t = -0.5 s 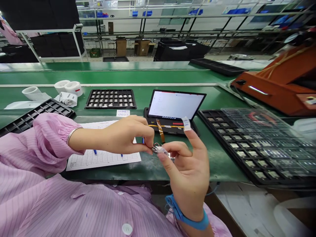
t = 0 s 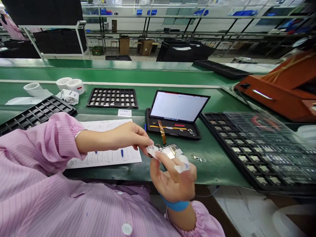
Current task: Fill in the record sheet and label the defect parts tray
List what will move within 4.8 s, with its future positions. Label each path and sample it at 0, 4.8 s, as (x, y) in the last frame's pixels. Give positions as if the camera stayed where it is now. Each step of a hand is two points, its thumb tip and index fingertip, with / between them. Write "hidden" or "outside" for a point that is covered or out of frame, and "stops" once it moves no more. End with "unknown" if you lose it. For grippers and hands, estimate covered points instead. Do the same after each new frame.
small white printed sticker: (182, 164) (164, 136)
crumpled scrap of white tape: (153, 151) (146, 144)
left hand: (156, 143)/(150, 147) (138, 83)/(136, 84)
right hand: (156, 156)/(159, 160) (152, 144)/(159, 136)

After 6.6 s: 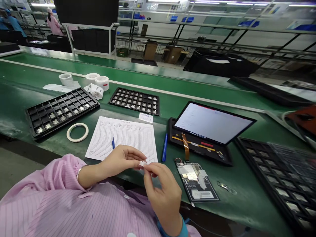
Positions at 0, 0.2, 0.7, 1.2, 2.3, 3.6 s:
left hand: (144, 164)/(146, 159) (141, 164)/(143, 161) (131, 171)/(136, 168) (132, 163)/(133, 169) (132, 157)/(133, 165) (128, 176)/(133, 180)
right hand: (149, 170)/(145, 168) (143, 168)/(139, 164) (137, 171)/(130, 169) (136, 165)/(132, 160) (130, 171)/(130, 152) outside

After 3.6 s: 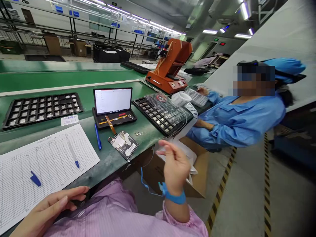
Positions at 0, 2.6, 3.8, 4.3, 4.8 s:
clear ballpoint pen with blue end: (73, 151) (73, 151) (18, 156) (26, 151) (30, 152)
blue pen cap: (35, 178) (33, 176) (20, 197) (18, 191) (18, 191)
left hand: (67, 195)/(80, 189) (30, 185)/(43, 172) (21, 198)/(18, 202) (25, 195)/(17, 195) (24, 194)/(16, 194)
right hand: (167, 146)/(163, 142) (85, 158)/(85, 152) (2, 149)/(11, 164) (1, 164)/(20, 165) (10, 161)/(22, 166)

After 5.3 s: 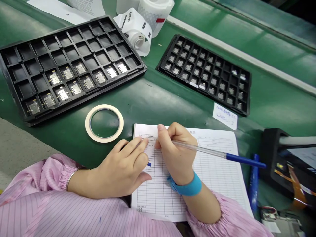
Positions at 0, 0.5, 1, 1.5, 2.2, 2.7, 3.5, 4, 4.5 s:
clear ballpoint pen with blue end: (206, 151) (206, 151) (208, 152) (210, 153) (212, 151) (210, 150) (205, 152) (206, 153) (210, 152)
right hand: (159, 126)/(168, 144) (159, 126)/(168, 144) (160, 125)/(168, 144) (161, 126)/(168, 145) (159, 124)/(168, 140) (162, 125)/(170, 143) (158, 128)/(167, 145) (161, 127)/(169, 145) (166, 126)/(173, 145)

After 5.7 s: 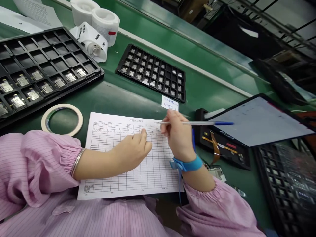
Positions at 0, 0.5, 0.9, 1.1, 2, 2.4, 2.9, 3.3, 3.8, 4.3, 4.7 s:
clear ballpoint pen with blue end: (195, 123) (188, 127) (187, 131) (189, 129) (187, 131) (189, 130) (190, 127) (189, 130) stops
right hand: (169, 109)/(167, 123) (158, 116)/(163, 126) (154, 117)/(161, 126) (158, 116)/(166, 129) (155, 118)/(164, 130) (160, 116)/(166, 130) (167, 114)/(168, 128) (157, 118)/(165, 130) (161, 116)/(167, 129) stops

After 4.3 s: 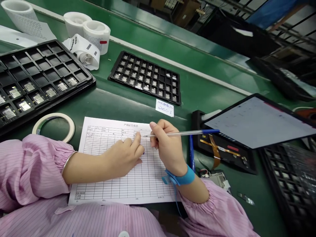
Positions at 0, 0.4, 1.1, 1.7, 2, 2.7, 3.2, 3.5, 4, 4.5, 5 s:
clear ballpoint pen with blue end: (181, 134) (181, 134) (179, 128) (176, 128) (177, 131) stops
right hand: (151, 122)/(159, 135) (152, 122)/(159, 133) (153, 116)/(158, 128) (144, 119)/(155, 129) (149, 119)/(156, 132) (148, 120)/(156, 133) (147, 121)/(154, 134) (146, 121)/(154, 134) (147, 121)/(155, 134) stops

